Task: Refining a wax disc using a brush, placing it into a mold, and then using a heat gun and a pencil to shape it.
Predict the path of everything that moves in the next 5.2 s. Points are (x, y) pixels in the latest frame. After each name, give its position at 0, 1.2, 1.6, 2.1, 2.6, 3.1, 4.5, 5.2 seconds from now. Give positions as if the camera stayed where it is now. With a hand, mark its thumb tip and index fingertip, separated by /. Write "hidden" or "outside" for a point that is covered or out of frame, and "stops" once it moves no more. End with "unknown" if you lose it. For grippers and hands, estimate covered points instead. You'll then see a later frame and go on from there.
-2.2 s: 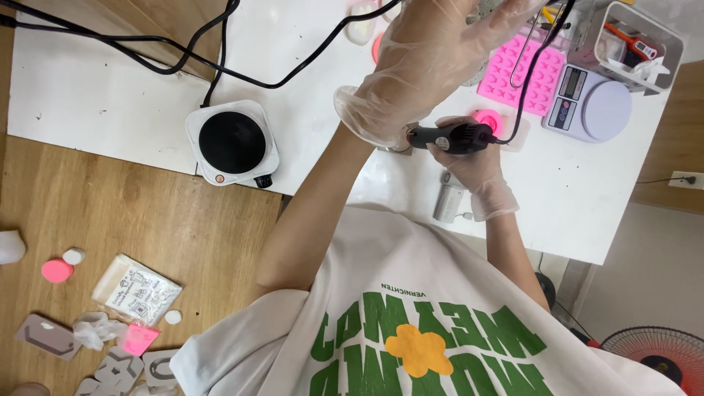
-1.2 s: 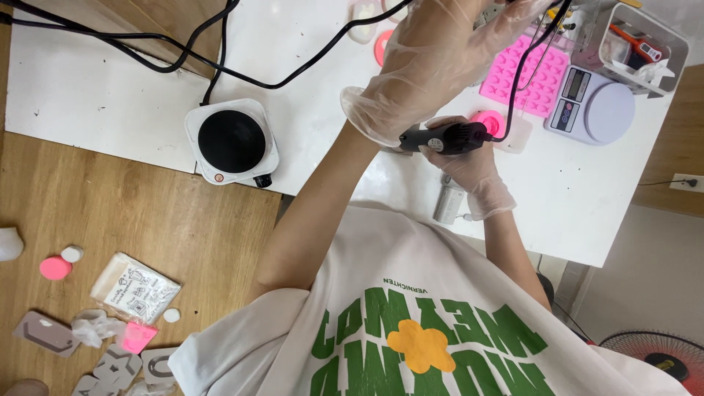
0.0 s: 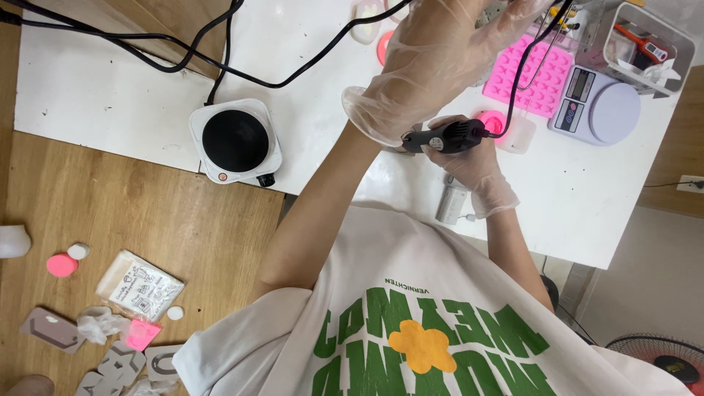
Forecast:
black heat gun: (447, 137) (453, 139) (466, 123) (482, 112) (518, 103) (230, 127) (183, 229) (241, 193)
gray square mold with wax disc: (403, 151) (403, 151) (403, 151) (403, 151) (403, 151) (403, 151) (404, 130) (410, 119)
left hand: (537, 18)/(519, 19) (551, 23)/(545, 7) (462, 149)/(473, 106) (494, 136)/(490, 101) (514, 43)/outside (261, 177)/(239, 159) (174, 279)/(171, 214) (378, 144)/(371, 120)
right hand: (430, 153)/(436, 129) (435, 153)/(443, 129) (436, 138)/(444, 116) (434, 140)/(451, 121) (478, 119)/(488, 95) (372, 235)/(349, 198) (409, 164)/(421, 106) (412, 141)/(422, 96)

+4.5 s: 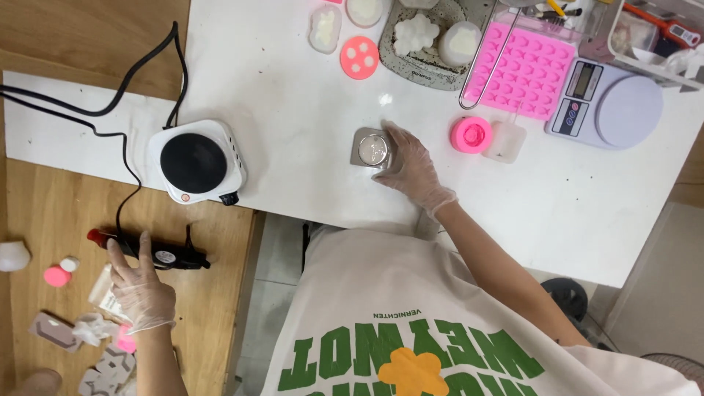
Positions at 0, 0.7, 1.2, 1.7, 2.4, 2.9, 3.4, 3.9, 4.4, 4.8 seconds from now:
black heat gun: (152, 251) (166, 238) stops
gray square mold with wax disc: (372, 148) (383, 133) (383, 136) (381, 136) stops
yellow pencil-like sculpting tool: (556, 8) (556, 8) (556, 8) (556, 8) (556, 8) (556, 8) (556, 8) (556, 8) (550, 10) (581, 39)
left hand: (149, 295)/(144, 236) (346, 163)/(334, 140) (354, 160)/(356, 137) (355, 162)/(359, 136) (357, 159)/(362, 133) (358, 157)/(359, 129) (356, 156)/(356, 130) stops
right hand: (377, 184)/(384, 125) (385, 159)/(393, 111) (385, 160)/(394, 111) (388, 159)/(392, 106) (550, 70)/(554, 66) outside (576, 8)/outside (546, 26)/(552, 24) (549, 16)/(562, 13) (565, 79)/(574, 46)

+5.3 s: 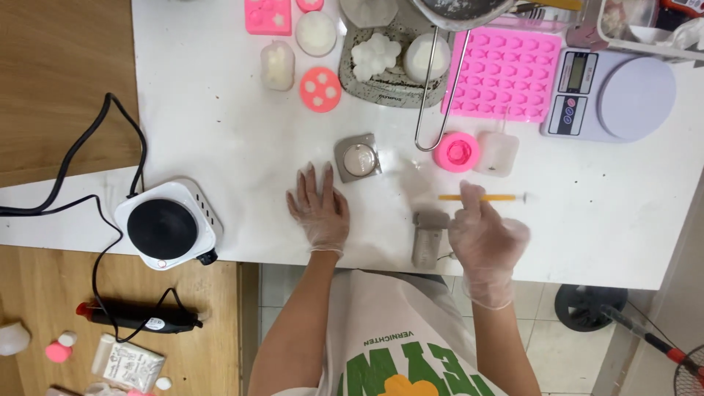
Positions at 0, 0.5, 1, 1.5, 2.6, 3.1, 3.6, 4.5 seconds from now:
gray square mold with wax disc: (359, 158) (359, 158) (360, 157) (360, 164) (362, 169) (363, 170) stops
yellow pencil-like sculpting tool: (480, 198) (463, 239) (462, 208) (424, 170) (422, 159) (421, 162) (420, 170) (417, 181)
gray handheld mini fan: (428, 238) (439, 221) (457, 217) (479, 212) stops
left hand: (338, 192)/(333, 164) (340, 188)/(333, 163) (374, 195)/(334, 144) (371, 186)/(340, 143) (373, 189)/(343, 147) (373, 190)/(342, 147) (372, 188)/(342, 147) (372, 200)/(343, 168)
right hand: (499, 216)/(474, 192) (429, 239)/(457, 234) (488, 201)/(467, 192) (412, 162)/(417, 161) (415, 157)/(416, 152) (412, 160)/(414, 155) (412, 167)/(415, 162) (406, 168)/(413, 165)

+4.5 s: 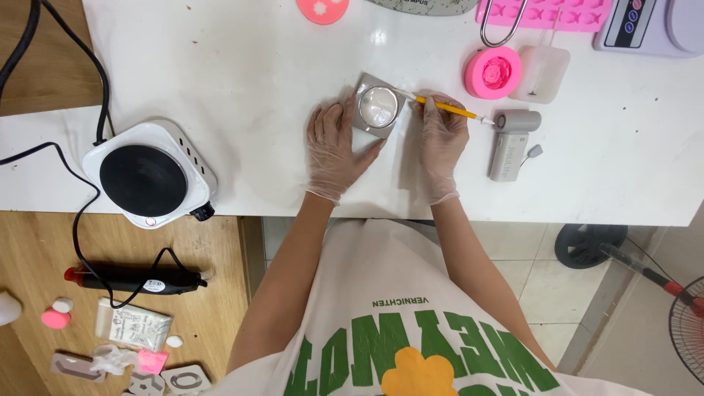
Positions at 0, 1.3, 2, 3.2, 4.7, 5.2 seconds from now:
yellow pencil-like sculpting tool: (444, 107) (440, 120) (449, 115) (435, 111) (425, 101) (423, 99)
left hand: (384, 138)/(353, 98) (395, 139)/(356, 107) (397, 143)/(357, 106) (405, 130)/(356, 93) (373, 139)/(359, 74) (359, 135)/(324, 64)
right hand: (426, 96)/(434, 93) (429, 106)/(435, 107) (436, 107)/(440, 107) (416, 96)/(425, 96) (405, 98)/(412, 96) (403, 99)/(411, 97)

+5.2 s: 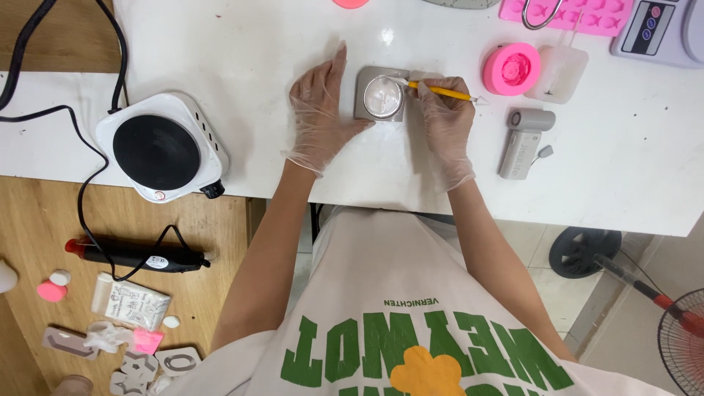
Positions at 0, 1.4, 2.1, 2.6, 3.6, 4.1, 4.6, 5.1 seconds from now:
gray square mold with wax disc: (382, 95) (395, 99) stops
yellow pencil-like sculpting tool: (440, 90) (439, 137) (437, 141) (443, 149) (442, 134) (445, 139) (450, 142) (449, 131)
left hand: (371, 125)/(343, 47) (395, 137)/(368, 85) (402, 139)/(369, 98) stops
right hand: (420, 89)/(428, 87) (428, 134)/(439, 132) (430, 138)/(439, 138) (436, 143)/(444, 143) (438, 123)/(440, 123) (441, 131)/(444, 131) (449, 132)/(448, 133) (452, 119)/(449, 123)

